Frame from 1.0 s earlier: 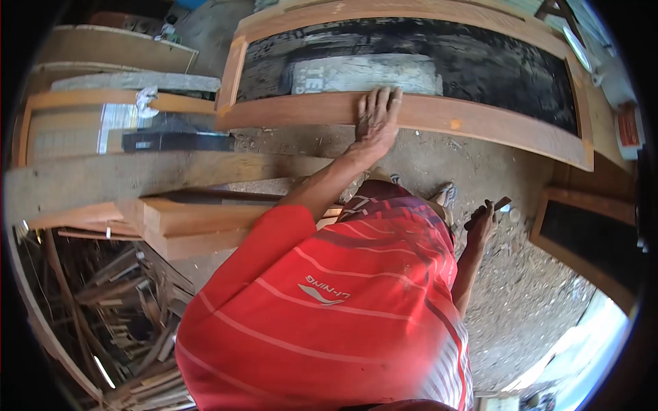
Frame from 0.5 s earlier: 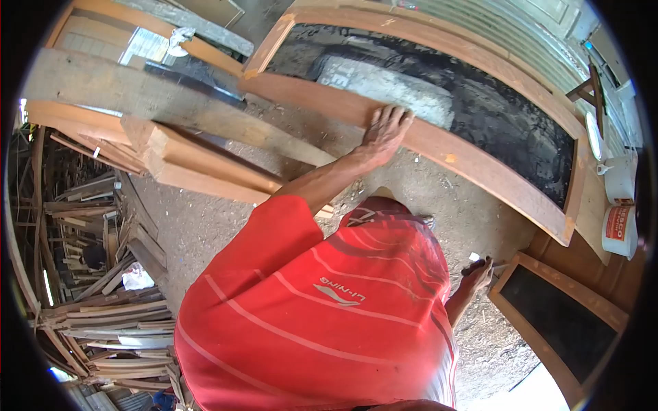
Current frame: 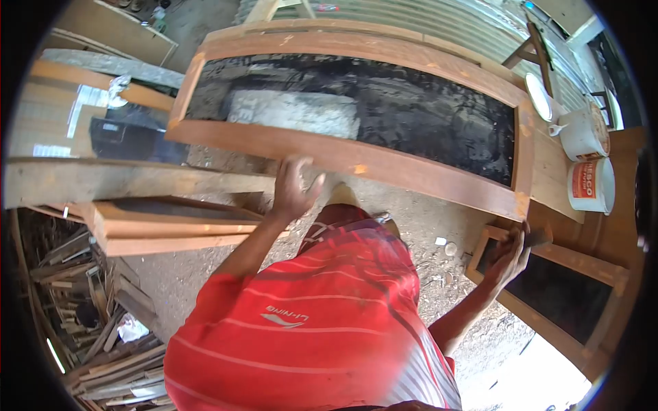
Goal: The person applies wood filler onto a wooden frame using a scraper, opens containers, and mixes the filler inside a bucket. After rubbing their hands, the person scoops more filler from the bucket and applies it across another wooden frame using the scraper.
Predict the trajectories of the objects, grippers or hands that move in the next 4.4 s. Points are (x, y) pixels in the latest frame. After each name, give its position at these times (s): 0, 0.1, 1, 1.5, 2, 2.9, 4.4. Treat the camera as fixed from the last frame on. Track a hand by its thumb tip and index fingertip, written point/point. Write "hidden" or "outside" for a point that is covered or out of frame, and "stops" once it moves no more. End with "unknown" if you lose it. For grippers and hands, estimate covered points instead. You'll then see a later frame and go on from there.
long wooden frame with glass pane: (355, 108) (355, 108) (290, 100) (288, 56) (314, 12) outside (432, 55)
metal scraper: (535, 239) (534, 192) (362, 35) outside outside outside (604, 200)
left hand: (320, 181)/(311, 160) (319, 189)/(314, 180) (251, 150)/(273, 150) (251, 117)/(276, 123) (285, 60)/(309, 67) (268, 1)/outside outside
right hand: (522, 231)/(523, 221) (517, 190)/(515, 183) (346, 44)/(370, 47) outside outside outside (583, 227)/(587, 208)

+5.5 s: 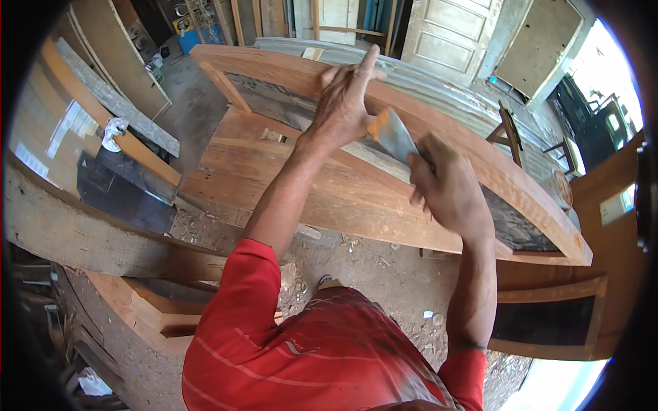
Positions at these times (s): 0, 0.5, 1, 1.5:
long wooden frame with glass pane: (380, 149) (449, 173) (461, 178) (462, 178)
metal scraper: (399, 142) (472, 233) (538, 275) (545, 257)
left hand: (393, 124)/(373, 47) (404, 104)/(395, 71) (406, 76)/(378, 54) (409, 76)/(379, 55)
right hand: (415, 160)/(421, 167) (481, 249)/(473, 247) (532, 287)/(529, 280) (540, 263)/(544, 257)

